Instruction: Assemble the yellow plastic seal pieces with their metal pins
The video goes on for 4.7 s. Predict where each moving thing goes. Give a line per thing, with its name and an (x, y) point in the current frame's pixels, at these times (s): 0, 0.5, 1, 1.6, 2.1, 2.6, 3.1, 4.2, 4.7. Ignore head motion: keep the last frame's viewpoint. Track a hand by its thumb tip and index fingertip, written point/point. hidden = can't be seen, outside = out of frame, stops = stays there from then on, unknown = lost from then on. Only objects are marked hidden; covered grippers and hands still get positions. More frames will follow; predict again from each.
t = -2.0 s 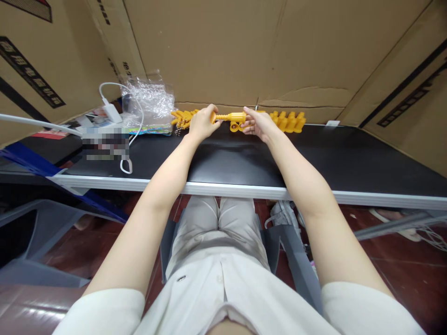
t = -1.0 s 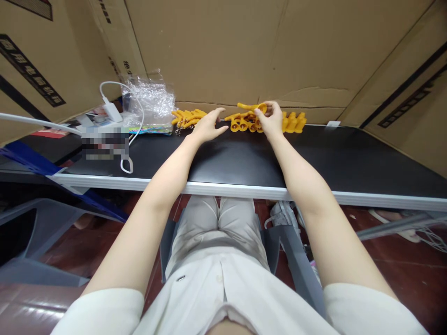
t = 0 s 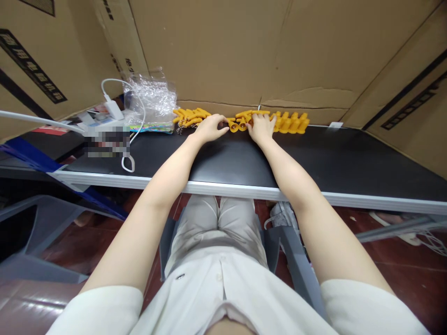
yellow T-handle with metal spiral pin: hidden hidden hidden hidden hidden hidden (185, 117) (205, 105) (211, 106)
yellow plastic sleeve: hidden hidden hidden hidden hidden (290, 123) (273, 135) (247, 122) (241, 125)
left hand: (226, 129)/(227, 124) (225, 132)/(226, 132) (227, 132)/(227, 133) (226, 132)/(227, 133) (226, 132)/(227, 134) (220, 129)/(221, 129) (194, 129)/(194, 122) (206, 108)/(199, 103) (216, 108)/(209, 106)
right hand: (249, 122)/(251, 118) (245, 126)/(248, 120) (251, 126)/(242, 122) (269, 115)/(265, 105) (283, 122)/(280, 120) (287, 111)/(289, 111) (271, 136)/(273, 134) (243, 128)/(245, 124) (237, 132)/(236, 128)

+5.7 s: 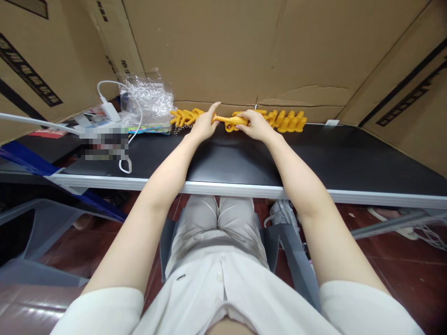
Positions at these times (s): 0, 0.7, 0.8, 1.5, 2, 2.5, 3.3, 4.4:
left hand: (217, 127)/(221, 107) (216, 123)/(217, 113) (217, 123)/(218, 112) (214, 119)/(216, 113) (213, 118)/(215, 113) (215, 118)/(217, 111) (223, 114)/(216, 111) (225, 114)/(215, 111)
right hand: (235, 127)/(232, 120) (233, 104)/(240, 122) (237, 98)/(242, 123) (240, 98)/(241, 120) (236, 121)/(242, 117) (244, 95)/(237, 121) (239, 97)/(244, 117) (233, 109)/(242, 116)

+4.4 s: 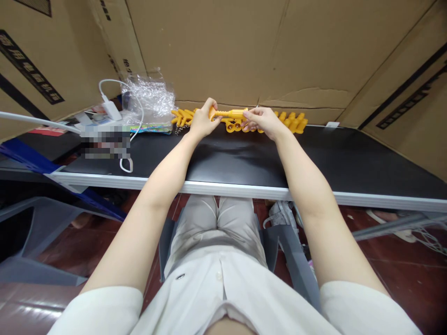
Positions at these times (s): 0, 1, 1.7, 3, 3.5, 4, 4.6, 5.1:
yellow T-handle with metal spiral pin: (219, 114) (219, 113) (220, 112) (219, 113) (219, 113) (220, 115) (221, 114) (245, 105)
yellow plastic sleeve: (239, 114) (239, 113) (240, 113) (239, 113) (238, 114) (239, 114) (242, 111) (254, 111)
left hand: (227, 115)/(216, 112) (227, 115)/(217, 111) (227, 115)/(217, 111) (227, 116)/(217, 111) (227, 116)/(219, 111) (224, 121)/(220, 112) (228, 126)/(221, 104) (217, 128)/(220, 106)
right hand: (235, 109)/(243, 117) (235, 113)/(243, 114) (247, 94)/(238, 119) (237, 111)/(241, 116) (236, 108)/(243, 116) (238, 104)/(241, 115) (242, 99)/(243, 111) (247, 115)/(250, 106)

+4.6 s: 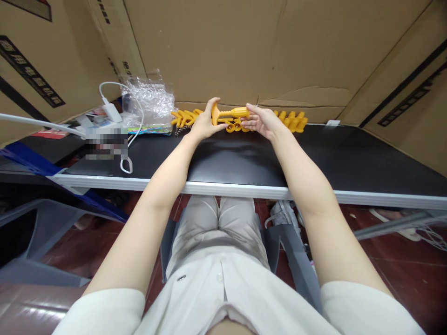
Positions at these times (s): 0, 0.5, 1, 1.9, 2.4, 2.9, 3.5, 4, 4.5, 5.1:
yellow T-handle with metal spiral pin: (220, 114) (244, 105) (249, 110) (247, 111) (247, 111) (247, 111) (247, 111) hidden hidden hidden
yellow plastic sleeve: (241, 112) (254, 111) (253, 117) (252, 119) (252, 119) (252, 119) (252, 119) hidden hidden hidden
yellow T-handle with metal spiral pin: hidden hidden hidden hidden (184, 118) (183, 118) (197, 93) (209, 109) (220, 115) (220, 122)
yellow plastic sleeve: hidden hidden hidden hidden hidden (292, 118) (265, 106) (237, 126) (238, 125) (240, 122)
left hand: (227, 126)/(220, 104) (217, 129)/(220, 107) (218, 128)/(221, 114) (219, 129)/(222, 121) (195, 134)/(196, 125) (194, 132)/(195, 128) (198, 106)/(194, 100) (220, 117)/(216, 112) (224, 101)/(222, 103) (216, 129)/(219, 118)
right hand: (241, 99)/(243, 112) (247, 115)/(250, 106) (253, 129)/(251, 114) (282, 126)/(280, 121) (267, 117)/(270, 124) (268, 115)/(271, 116) (259, 111)/(261, 101) (238, 133)/(233, 125) (235, 131)/(234, 127) (232, 127)/(234, 118)

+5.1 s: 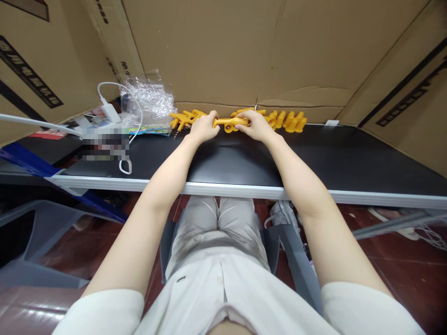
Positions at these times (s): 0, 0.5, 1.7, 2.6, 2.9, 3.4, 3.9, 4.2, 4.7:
yellow T-handle with metal spiral pin: (219, 122) (217, 117) (217, 116) stops
yellow plastic sleeve: (239, 122) (237, 116) (237, 114) (237, 111) stops
left hand: (215, 129)/(218, 118) (212, 123)/(216, 113) (216, 123)/(217, 114) (218, 119)/(216, 111) (221, 117)/(216, 109) (228, 115)/(216, 111) (225, 117)/(215, 111) stops
right hand: (231, 127)/(233, 118) (236, 106)/(243, 118) (238, 104)/(241, 114) (234, 110)/(238, 108) (232, 114)/(237, 108) (242, 95)/(245, 116) (241, 116)/(241, 109) (243, 97)/(243, 116) (251, 87)/(243, 123)

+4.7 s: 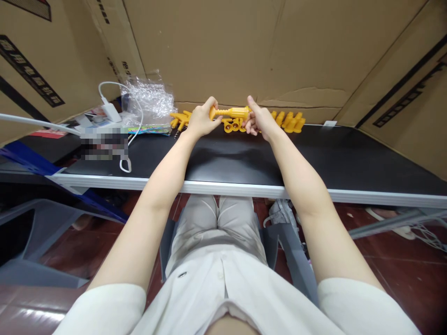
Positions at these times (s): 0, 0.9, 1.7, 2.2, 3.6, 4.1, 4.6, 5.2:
yellow T-handle with metal spiral pin: (219, 113) (219, 112) (238, 105) (224, 112) stops
yellow plastic sleeve: (240, 112) (239, 111) (248, 110) (229, 113) (228, 125) stops
left hand: (224, 118)/(216, 112) (221, 118)/(219, 110) (221, 125)/(222, 127) (219, 126)/(221, 128) (218, 126)/(220, 128) (217, 135)/(219, 122) (217, 129)/(218, 119) unknown
right hand: (251, 88)/(243, 123) (239, 106)/(243, 113) (236, 115)/(243, 106) (224, 119)/(222, 110) unknown

